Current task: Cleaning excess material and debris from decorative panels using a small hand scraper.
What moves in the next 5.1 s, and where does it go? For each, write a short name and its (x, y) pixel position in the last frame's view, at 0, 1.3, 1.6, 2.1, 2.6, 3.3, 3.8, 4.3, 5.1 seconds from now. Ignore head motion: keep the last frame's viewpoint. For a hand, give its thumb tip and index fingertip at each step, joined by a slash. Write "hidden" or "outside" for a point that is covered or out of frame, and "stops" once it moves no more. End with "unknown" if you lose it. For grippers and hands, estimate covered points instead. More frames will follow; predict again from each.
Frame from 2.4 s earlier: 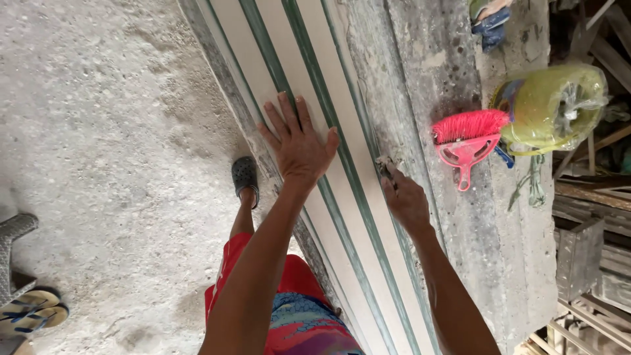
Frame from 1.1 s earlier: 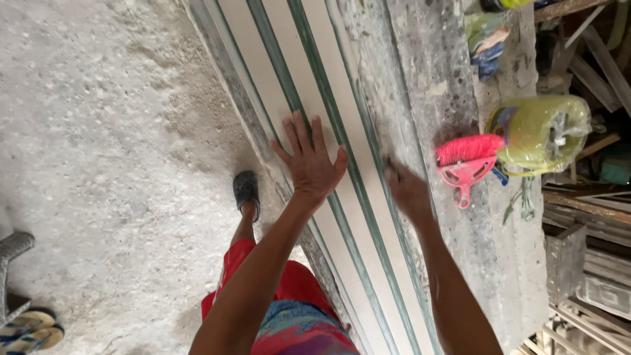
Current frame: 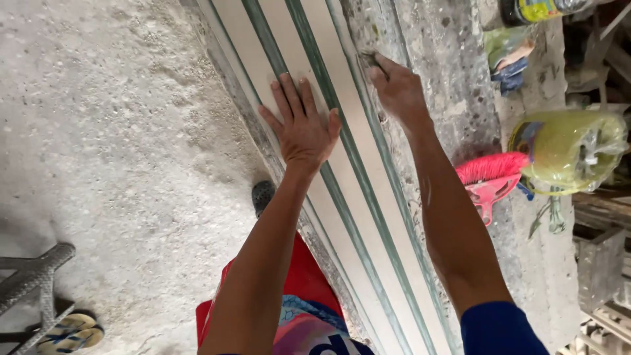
small metal hand scraper: (371, 60) (349, 21) (367, 104) (361, 21) outside outside outside (339, 15) outside
left hand: (332, 107)/(301, 78) (331, 106)/(301, 76) (298, 34)/outside outside outside outside outside outside outside
right hand: (366, 83)/(373, 67) (348, 35)/(352, 30) (367, 109)/(374, 100) (361, 20)/(365, 20) outside outside outside (334, 20)/(349, 17) outside

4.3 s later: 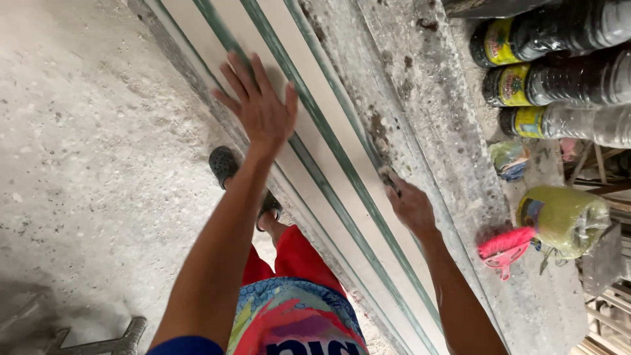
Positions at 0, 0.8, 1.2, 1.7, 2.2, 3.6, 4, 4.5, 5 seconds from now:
small metal hand scraper: (387, 178) (365, 129) (358, 113) (304, 3) (319, 54) outside outside outside outside
left hand: (294, 86)/(253, 59) (289, 73)/(247, 45) (288, 73)/(245, 45) (287, 72)/(245, 46) (287, 74)/(247, 45) outside outside outside outside
right hand: (387, 189)/(392, 174) (361, 138)/(363, 125) (357, 121)/(359, 110) (308, 17)/(313, 4) (317, 68)/(325, 57) outside outside outside outside

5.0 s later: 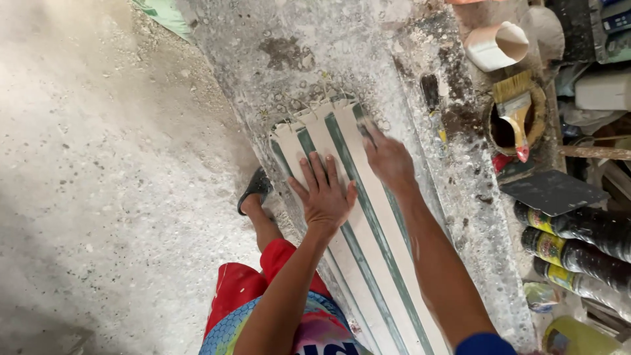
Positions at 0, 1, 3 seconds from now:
small metal hand scraper: (363, 126) (362, 122) outside
left hand: (352, 180)/(328, 156) (351, 179)/(328, 154) outside
right hand: (364, 141)/(366, 127) (363, 130)/(366, 116) (268, 1)/outside

